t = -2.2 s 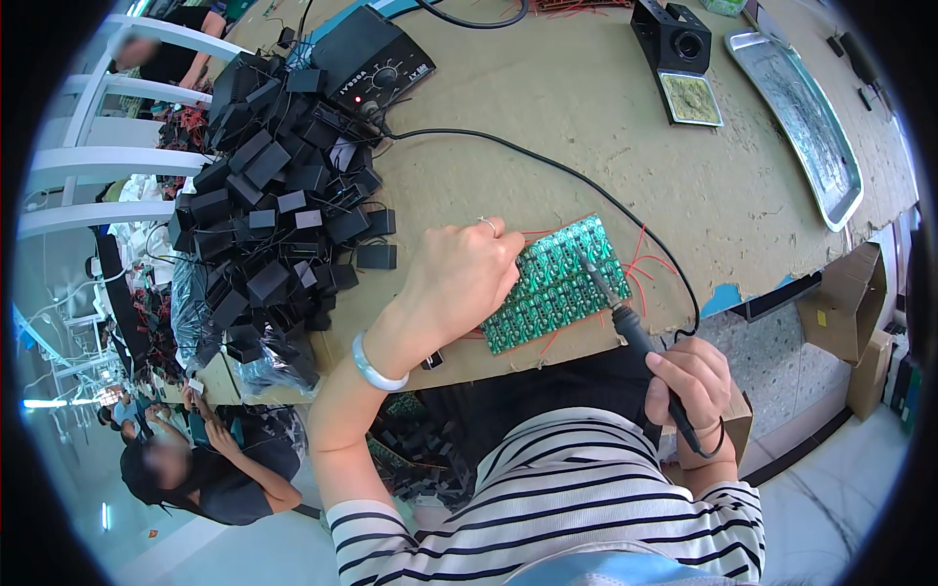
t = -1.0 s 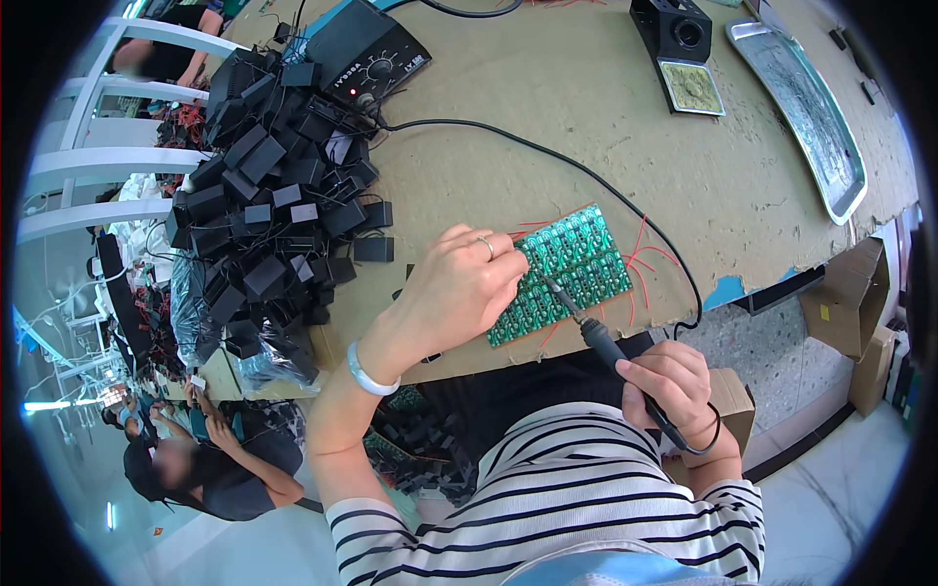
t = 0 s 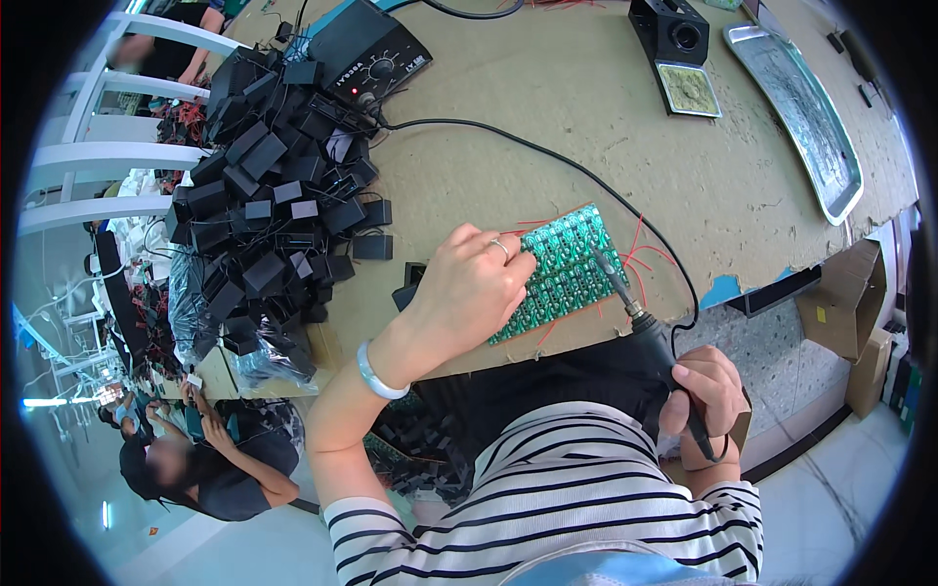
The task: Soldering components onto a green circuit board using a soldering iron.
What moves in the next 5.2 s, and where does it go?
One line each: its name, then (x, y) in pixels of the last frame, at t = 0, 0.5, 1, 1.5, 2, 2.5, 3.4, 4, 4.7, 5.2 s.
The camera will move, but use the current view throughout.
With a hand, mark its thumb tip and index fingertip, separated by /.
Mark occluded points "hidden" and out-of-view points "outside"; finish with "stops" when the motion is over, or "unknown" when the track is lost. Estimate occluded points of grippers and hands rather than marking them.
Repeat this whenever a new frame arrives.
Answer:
soldering iron: (655, 344) (656, 337) (649, 335) (647, 336) (651, 333) (656, 328) (646, 326) (621, 316) (602, 324) (638, 320)
left hand: (515, 279)/(516, 271) (386, 225)/(368, 233) (345, 202)/(317, 199) (343, 222)/(340, 198) (394, 212)/(416, 175) (395, 191)/(366, 184) (423, 218)/(445, 182) (503, 251)/(505, 244) stops
right hand: (668, 380)/(677, 367) (673, 376)/(679, 362) (670, 375)/(676, 361) (670, 377)/(674, 364) (674, 371)/(679, 360) (677, 366)/(681, 355) (670, 358)/(673, 345) (645, 342)/(641, 326) (624, 352)/(619, 339) (654, 356)/(655, 343)

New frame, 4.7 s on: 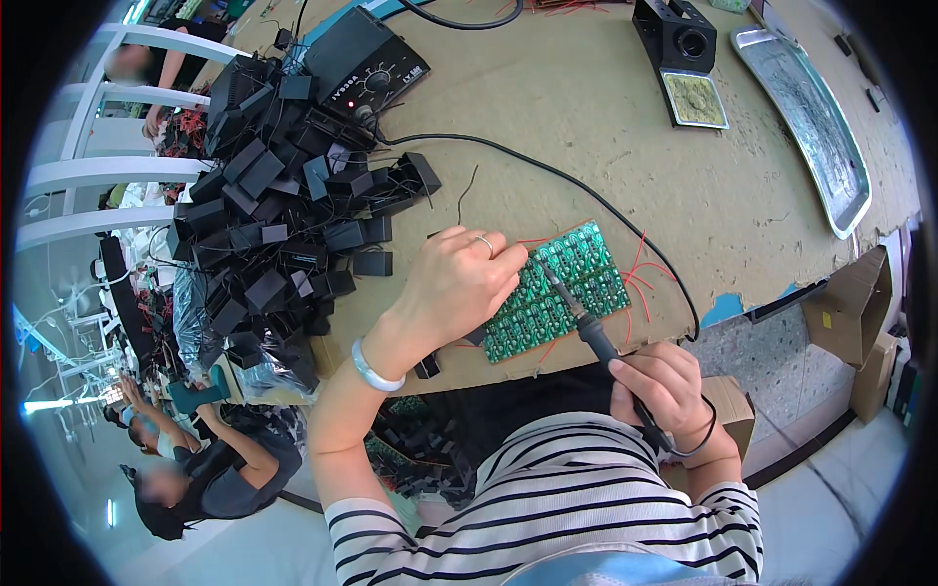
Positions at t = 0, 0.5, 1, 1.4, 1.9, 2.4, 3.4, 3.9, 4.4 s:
soldering iron: (601, 343) (637, 340) (644, 342) (654, 340) (623, 359) (610, 358) (645, 356) stops
small black plastic box with wires: hidden hidden hidden hidden hidden hidden hidden (373, 233) (461, 207)
left hand: (511, 268)/(507, 266) (509, 267)/(505, 262) (484, 195)/(463, 185) (511, 182)/(500, 173) (526, 285)/(532, 274) (527, 288)/(530, 277) (527, 285)/(526, 269) (357, 229)/(349, 225) (472, 223)/(457, 219)
right hand: (623, 370)/(617, 360) (653, 375)/(653, 365) (663, 376)/(662, 367) (671, 376)/(673, 368) (643, 386)/(641, 377) (629, 383)/(626, 379) (665, 390)/(663, 383) (672, 391)/(671, 381) (671, 384)/(669, 374)

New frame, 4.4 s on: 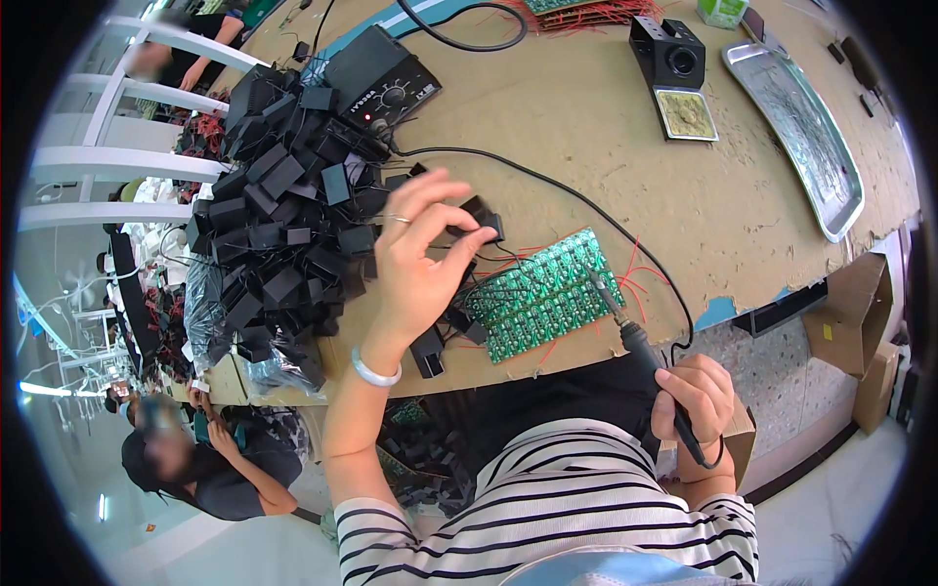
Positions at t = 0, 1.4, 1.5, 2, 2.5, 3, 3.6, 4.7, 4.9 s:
soldering iron: (642, 352) (614, 332) (614, 332) (615, 346) (643, 340) (645, 346) (629, 358) (641, 358) (648, 353)
left hand: (479, 229)/(466, 224) (522, 272)/(525, 260) (521, 273)/(524, 261) (528, 275)/(528, 262) (524, 270)/(527, 258) (488, 250)/(474, 170) (534, 277)/(542, 269) stops
right hand: (666, 382)/(664, 371) (636, 359)/(630, 345) (634, 359)/(628, 345) (632, 370)/(628, 368) (664, 375)/(662, 364) (662, 380)/(664, 369) (648, 384)/(644, 373) (660, 388)/(658, 378) (665, 387)/(666, 376)

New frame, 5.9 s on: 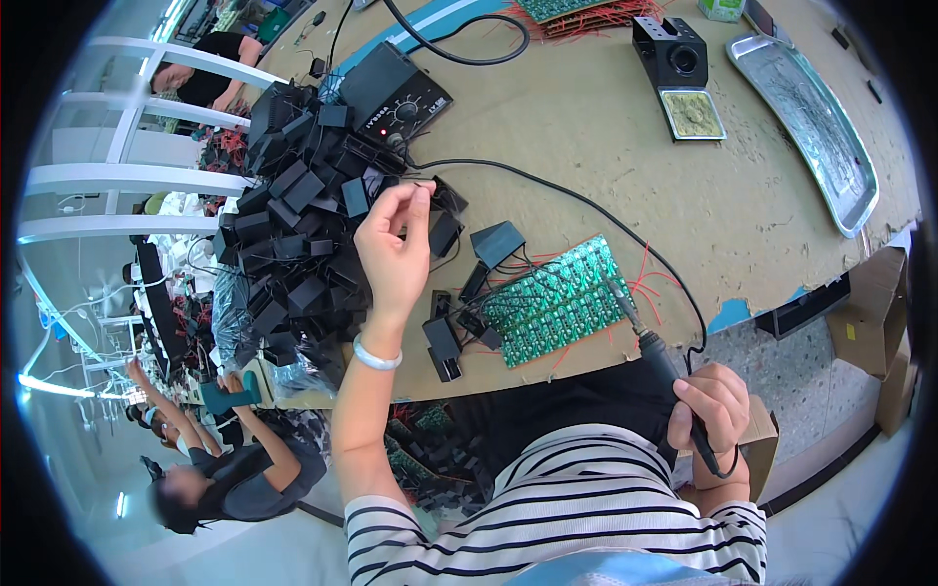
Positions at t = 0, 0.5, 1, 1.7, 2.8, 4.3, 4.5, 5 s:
soldering iron: (660, 359) (658, 345) (640, 330) (636, 331) (668, 331) (641, 356) (656, 357) (728, 335)
left hand: (422, 192)/(426, 187) (541, 262)/(558, 253) (547, 259)/(561, 250) (541, 262)/(554, 251) (554, 225)/(551, 211) (565, 273)/(566, 263) stops
right hand: (684, 396)/(680, 383) (686, 377)/(681, 366) (659, 356)/(656, 342) (658, 353)/(654, 344) (681, 368)/(688, 353) (659, 385)/(658, 375) (673, 385)/(674, 374) (749, 379)/(750, 357)

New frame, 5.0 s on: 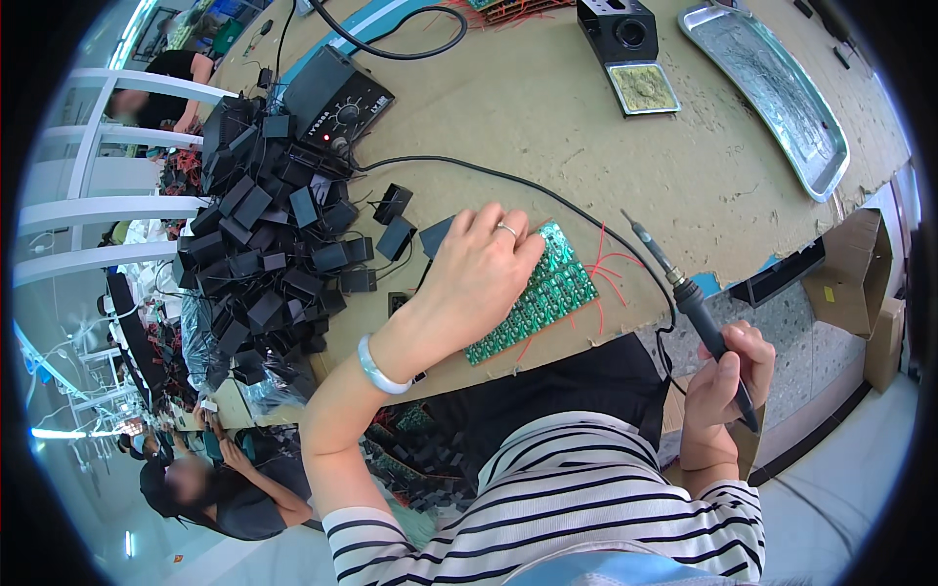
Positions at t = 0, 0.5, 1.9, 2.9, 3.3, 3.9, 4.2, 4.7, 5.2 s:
soldering iron: (699, 314) (687, 305) (627, 312) (602, 319) (622, 312) (606, 312) (621, 317) (650, 320) (653, 322)
small black plastic box with wires: (393, 204) (396, 203) hidden hidden hidden hidden hidden hidden (507, 216)
left hand: (520, 265)/(521, 252) (390, 207)/(386, 186) (524, 241)/(533, 232) (521, 234)/(524, 226) (521, 235)/(524, 228) unknown
right hand: (725, 357)/(725, 333) (716, 346)/(716, 327) (641, 339)/(654, 326) (615, 341)/(620, 336) (641, 334)/(648, 328) (619, 334)/(623, 327) (633, 345)/(641, 334) (671, 350)/(675, 342) (668, 351)/(678, 344)

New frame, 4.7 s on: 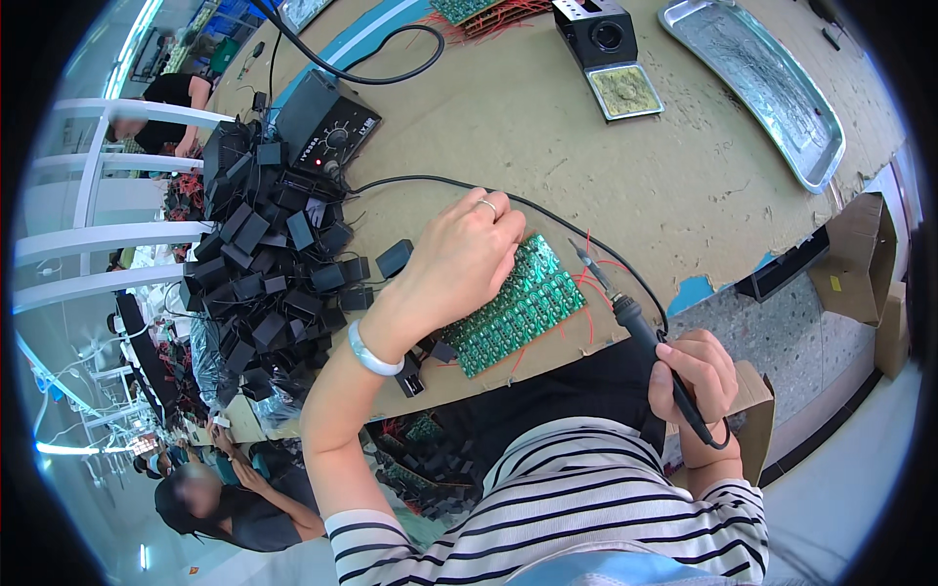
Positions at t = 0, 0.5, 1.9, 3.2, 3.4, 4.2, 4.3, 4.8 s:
soldering iron: (639, 327) (642, 329) (626, 341) (614, 342) (636, 335) (643, 334) (648, 333) (639, 332)
left hand: (508, 249)/(506, 237) (464, 253)/(449, 238) (507, 284)/(511, 275) (525, 275)/(523, 268) (524, 276)/(522, 269) (515, 276)/(519, 262) (473, 274)/(479, 253) (375, 283)/(372, 275)
right hand: (662, 355)/(664, 348) (659, 357)/(667, 350) (651, 366)/(653, 360) (634, 367)/(635, 362) (659, 366)/(662, 357) (663, 364)/(669, 358) stops

